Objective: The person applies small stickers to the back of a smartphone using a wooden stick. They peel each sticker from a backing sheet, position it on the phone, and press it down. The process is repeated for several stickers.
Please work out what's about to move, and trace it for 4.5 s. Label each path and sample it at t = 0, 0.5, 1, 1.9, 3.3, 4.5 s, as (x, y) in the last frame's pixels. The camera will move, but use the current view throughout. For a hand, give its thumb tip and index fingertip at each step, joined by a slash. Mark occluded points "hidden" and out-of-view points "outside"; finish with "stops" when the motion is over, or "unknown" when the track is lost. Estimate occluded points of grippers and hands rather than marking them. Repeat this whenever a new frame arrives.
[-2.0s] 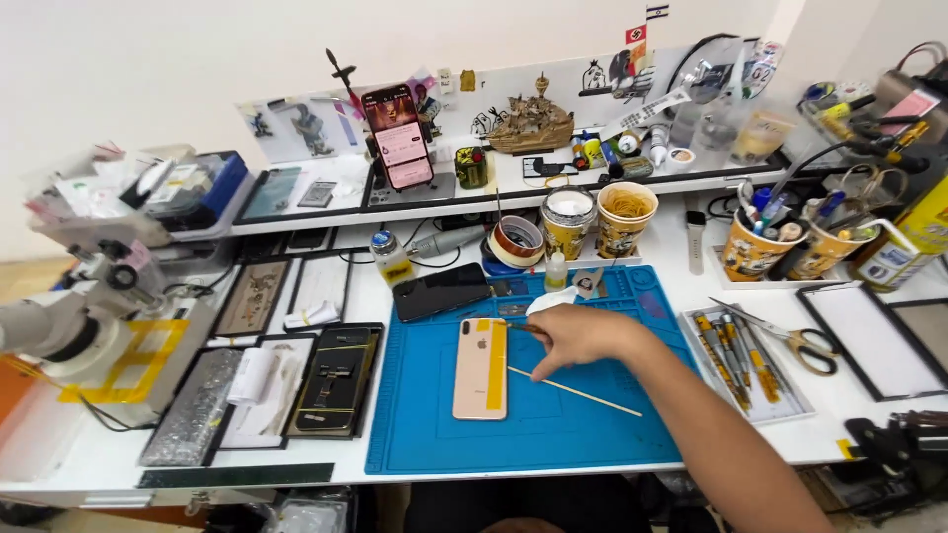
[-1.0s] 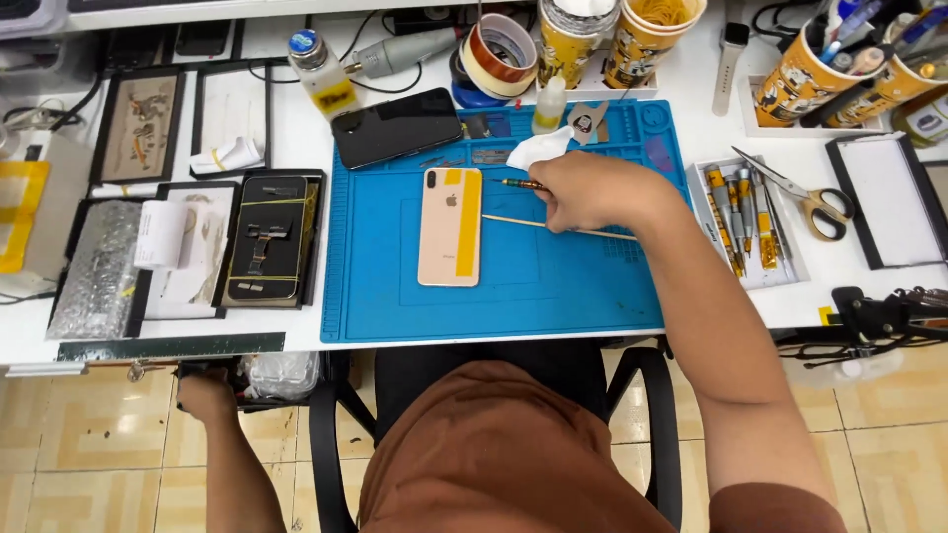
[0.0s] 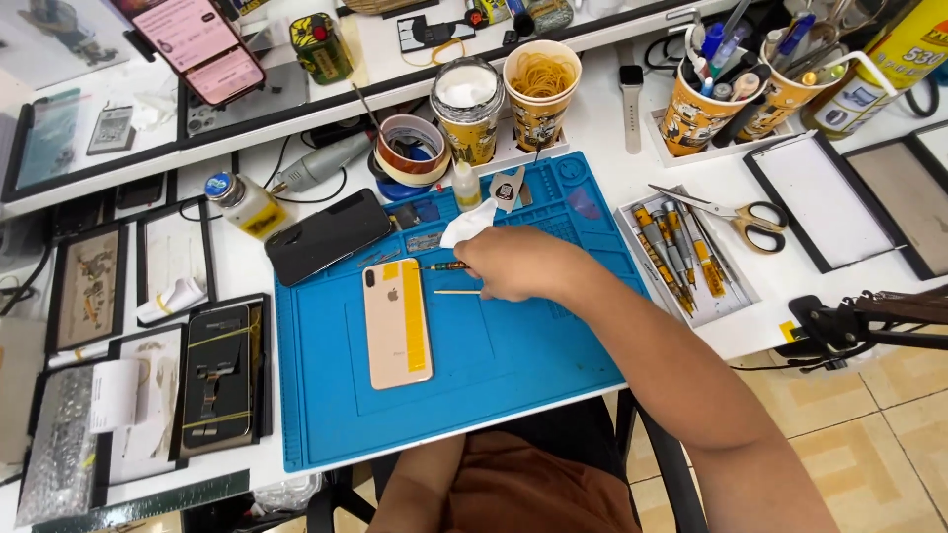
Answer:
gold iPhone with yellow tape: (397, 323) (397, 323) (397, 323) (396, 314) (351, 268) (351, 287)
orange patterned craft knife: (452, 266) (443, 239) (419, 247) (421, 267) (410, 352) (392, 363)
thin wooden stick: (474, 293) (457, 269) (435, 304) stops
right hand: (485, 293)/(487, 281) (468, 258)/(461, 236) (426, 274)/(444, 261) (422, 298)/(441, 282) (355, 319)/(321, 299) (335, 314)/(293, 313)

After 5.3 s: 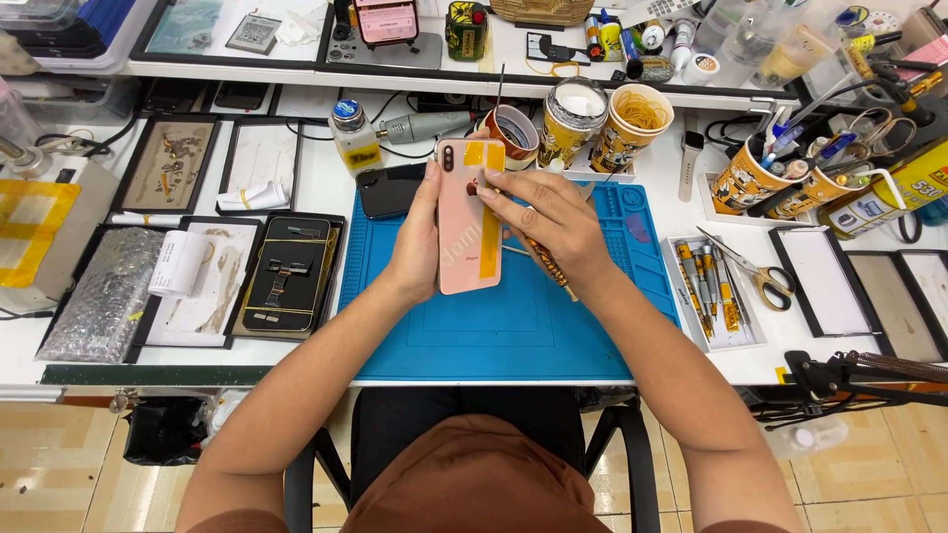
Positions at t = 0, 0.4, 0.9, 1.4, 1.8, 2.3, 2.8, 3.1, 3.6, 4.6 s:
gold iPhone with yellow tape: (470, 216) (474, 221) (481, 222) (491, 226) (478, 219) (475, 214) (473, 218) (476, 223) (479, 223) (482, 232)
orange patterned craft knife: (542, 256) (542, 255) (554, 255) (582, 268) (519, 298) (525, 300) (538, 263) stops
small yellow sticker: hidden hidden hidden hidden hidden hidden (423, 223) (426, 228) (437, 231) (442, 242)
left hand: (436, 151)/(497, 150) (444, 150)/(505, 158) (459, 148)/(515, 162) (472, 153)/(525, 169) (468, 160)/(516, 188) (456, 163)/(513, 179) (448, 134)/(514, 143) (450, 137)/(517, 141) (459, 147)/(514, 137) (460, 173)/(501, 138)
right hand: (495, 209)/(480, 193) (496, 206)/(484, 190) (506, 212)/(493, 192) (520, 218)/(504, 198) (473, 265)/(448, 255) (471, 274)/(447, 265) (498, 229)/(475, 210) (496, 220)/(480, 200) stops

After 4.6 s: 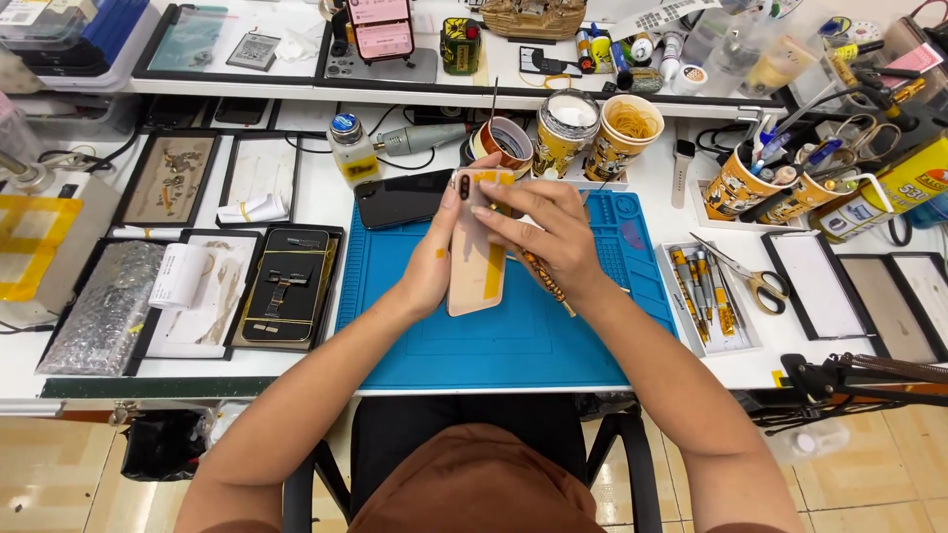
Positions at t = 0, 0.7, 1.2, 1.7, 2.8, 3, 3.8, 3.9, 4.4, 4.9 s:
gold iPhone with yellow tape: (478, 243) (485, 248) (469, 233) (467, 226) (471, 234) (469, 230) (488, 293) (485, 294) stops
orange patterned craft knife: (541, 272) (554, 266) (512, 309) (526, 308) (559, 254) (551, 257) (617, 178) (614, 177) (581, 179) (556, 187)
small yellow sticker: (440, 253) (450, 256) hidden hidden (435, 229) (428, 231) hidden hidden hidden hidden
left hand: (456, 186)/(496, 151) (465, 189)/(501, 158) (445, 176)/(490, 166) (448, 175)/(477, 155) (452, 156)/(495, 169) (440, 151)/(494, 157) (503, 260)/(504, 230) (500, 261)/(499, 234) (500, 206)/(489, 165) (481, 192)/(489, 185)
right hand: (488, 230)/(477, 209) (498, 220)/(486, 206) (461, 273)/(441, 262) (466, 282)/(452, 269) (500, 235)/(473, 216) (495, 236)/(480, 207) (572, 160)/(537, 191) (570, 159)/(535, 188) (562, 166)/(532, 189) (554, 169)/(521, 189)

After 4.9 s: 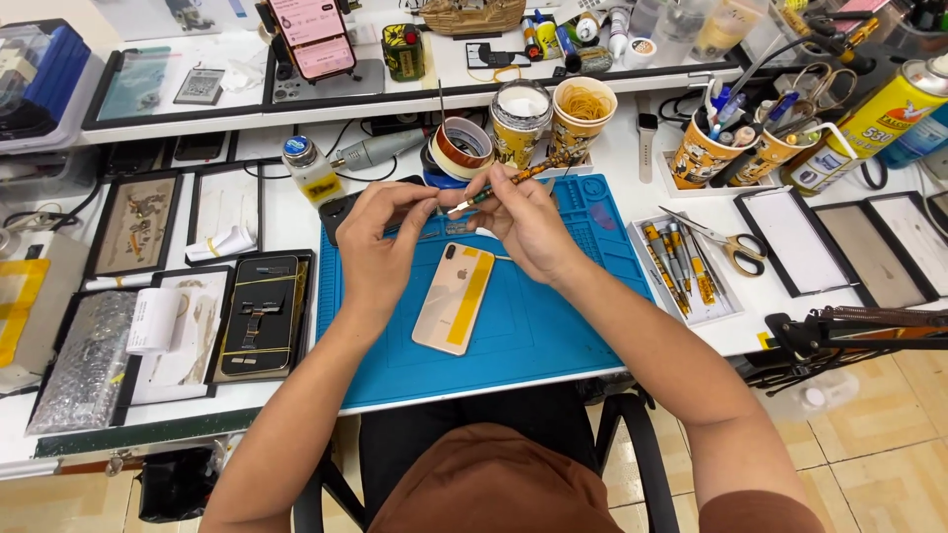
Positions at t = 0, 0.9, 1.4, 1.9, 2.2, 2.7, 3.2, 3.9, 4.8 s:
orange patterned craft knife: (504, 184) (517, 216) (515, 216) (523, 213) (525, 205) (499, 202) (465, 271) (463, 284) (465, 293)
left hand: (426, 199)/(432, 192) (421, 195)/(419, 198) (425, 196)/(427, 201) (434, 201)/(433, 204) (434, 209)/(424, 215) (429, 200)/(411, 190) (423, 200)/(433, 200) (445, 214)/(452, 218) (452, 217)/(459, 225)
right hand: (498, 166)/(470, 190) (461, 204)/(443, 224) (460, 205)/(440, 219) (465, 197)/(452, 215) (480, 185)/(453, 192) (477, 198)/(448, 193) (426, 250)/(419, 232) (427, 257)/(422, 252) (426, 256)/(421, 253)

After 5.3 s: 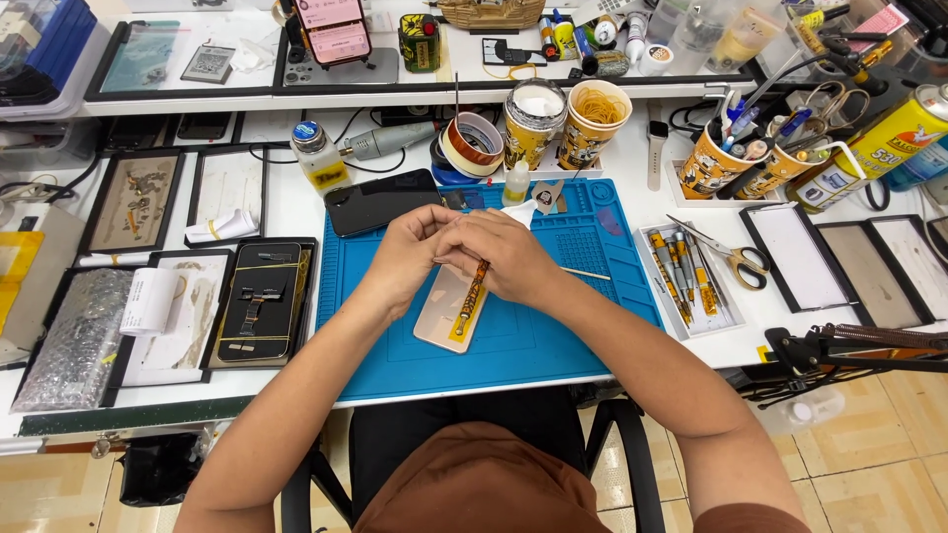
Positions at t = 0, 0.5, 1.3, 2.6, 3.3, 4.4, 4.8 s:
gold iPhone with yellow tape: (452, 303) (452, 303) (452, 303) (452, 303) (452, 303) (451, 300) (452, 252)
orange patterned craft knife: (476, 287) (476, 282) (497, 247) (532, 216) (517, 216) (477, 243) (499, 186)
left hand: (465, 217)/(468, 222) (459, 206)/(465, 212) (451, 199)/(461, 200) (460, 216)/(465, 220) (446, 198)/(455, 201) (405, 177)/(409, 169) (435, 210)/(445, 207)
right hand: (439, 254)/(437, 252) (442, 249)/(445, 245) (460, 217)/(461, 210) (466, 214)/(474, 193) (472, 198)/(466, 189) (465, 275)/(493, 253) (466, 209)/(476, 193)

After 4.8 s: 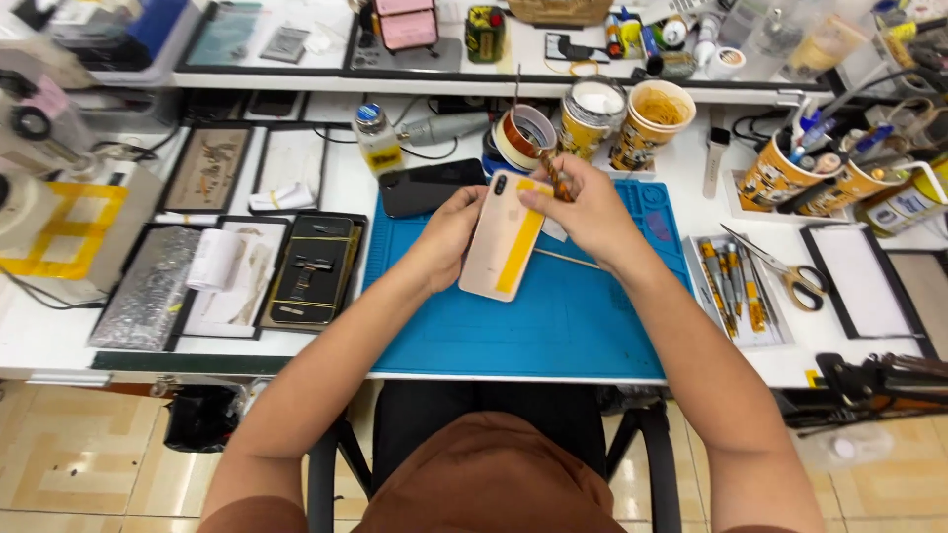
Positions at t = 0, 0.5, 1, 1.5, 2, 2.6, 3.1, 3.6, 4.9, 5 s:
gold iPhone with yellow tape: (504, 235) (489, 216) (489, 216) (484, 216) (485, 224) (488, 237) (490, 234) (490, 232) (482, 225) (484, 226)
orange patterned craft knife: (554, 176) (595, 166) (570, 216) (557, 244) (551, 250) (550, 249) (565, 250) (565, 274) (557, 251) (557, 253)
left hand: (488, 196)/(496, 194) (471, 172)/(516, 182) (441, 148)/(523, 171) (443, 147)/(512, 158) (452, 147)/(522, 162) (466, 156)/(525, 186) (470, 149)/(524, 173) (479, 160)/(528, 189) (453, 148)/(516, 172) (453, 153)/(513, 176)
right hand: (519, 196)/(530, 181) (606, 138)/(571, 138) (538, 181)/(538, 152) (508, 203)/(499, 183) (508, 204)/(500, 190) (504, 206)/(497, 192) (511, 199)/(497, 185) (498, 223)/(484, 206) (499, 212)/(488, 189) (502, 208)/(488, 188)

